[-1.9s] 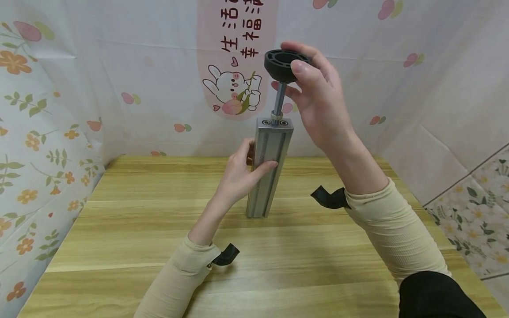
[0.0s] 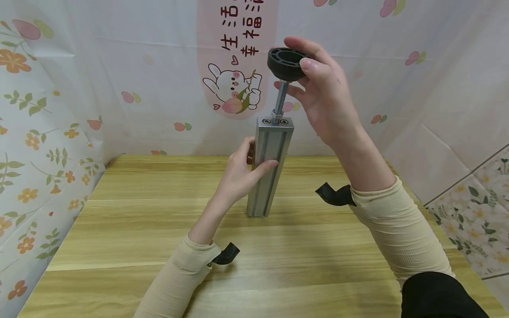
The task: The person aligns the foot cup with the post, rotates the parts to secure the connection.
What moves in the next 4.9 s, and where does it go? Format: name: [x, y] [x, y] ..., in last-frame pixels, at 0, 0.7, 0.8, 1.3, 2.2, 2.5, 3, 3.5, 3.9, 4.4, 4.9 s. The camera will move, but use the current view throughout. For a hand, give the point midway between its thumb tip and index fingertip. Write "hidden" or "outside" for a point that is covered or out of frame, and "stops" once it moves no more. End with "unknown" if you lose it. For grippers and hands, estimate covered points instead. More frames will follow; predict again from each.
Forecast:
left hand: [272, 154] [272, 154] [272, 153] [272, 153] [272, 153] [272, 154] [272, 154] [272, 154] [272, 155] [275, 159] [274, 175]
right hand: [296, 51] [294, 52] [295, 49] [290, 56] [288, 56] [292, 59] [288, 71] [289, 100] [280, 122] [272, 134] [269, 137]

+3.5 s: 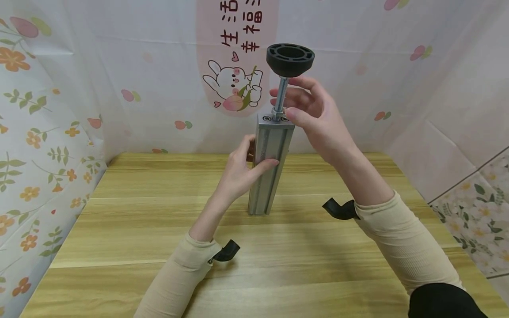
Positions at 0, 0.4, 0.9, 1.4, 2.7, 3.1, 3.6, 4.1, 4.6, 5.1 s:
silver aluminum post: [268, 164] [268, 165] [268, 164] [268, 164] [271, 166] [274, 165] [279, 164] [282, 166] [279, 170] [273, 173]
black foot cup with threaded rod: [289, 65] [289, 65] [289, 64] [289, 64] [304, 63] [315, 61] [344, 66] [369, 84] [381, 100] [380, 118]
left hand: [273, 151] [273, 153] [276, 157] [275, 174] [275, 184] [275, 184] [275, 185] [271, 187] [266, 189] [256, 190]
right hand: [289, 96] [281, 119] [273, 131] [270, 134] [279, 136] [285, 130] [291, 138] [297, 144] [302, 150] [299, 154]

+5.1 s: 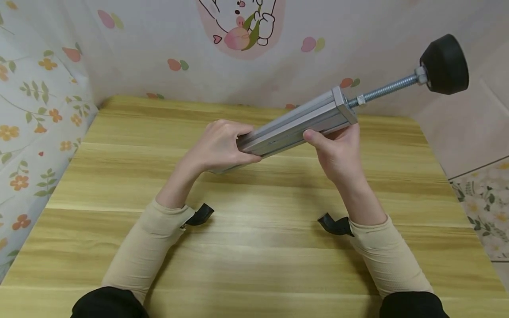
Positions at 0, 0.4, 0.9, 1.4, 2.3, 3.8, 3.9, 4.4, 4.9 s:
silver aluminum post: [280, 135] [273, 137] [267, 140] [265, 144] stops
black foot cup with threaded rod: [438, 68] [424, 79] [407, 97] [399, 106] [394, 109] stops
left hand: [258, 154] [252, 153] [247, 153] [248, 157] [247, 158] [290, 141] [292, 141] [297, 145] [299, 149]
right hand: [314, 113] [309, 120] [304, 129] [303, 134] stops

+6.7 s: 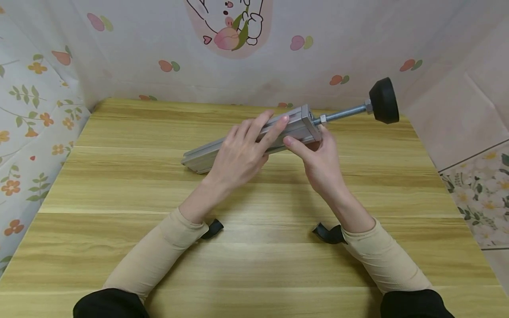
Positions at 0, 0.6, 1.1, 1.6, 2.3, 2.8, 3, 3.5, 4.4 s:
silver aluminum post: [254, 141] [251, 141] [247, 140] [240, 137] [231, 136] [230, 139] [229, 140] [228, 144] [228, 152]
black foot cup with threaded rod: [379, 102] [378, 102] [378, 103] [369, 96] [356, 94] [351, 101] [349, 105] [345, 112] [341, 131]
left hand: [277, 132] [276, 133] [274, 131] [268, 127] [260, 124] [260, 127] [262, 129] [262, 133] [264, 140]
right hand: [290, 130] [291, 131] [290, 133] [299, 124] [341, 100] [353, 93] [352, 95] [347, 105] [344, 125]

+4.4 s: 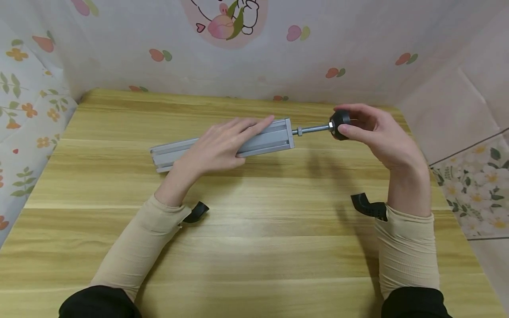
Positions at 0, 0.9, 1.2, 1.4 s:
silver aluminum post: [223, 146] [226, 153] stops
black foot cup with threaded rod: [337, 125] [337, 143] [335, 149] [334, 152]
left hand: [260, 134] [264, 146] [265, 150] [265, 153]
right hand: [341, 119] [339, 139] [339, 145] [338, 148]

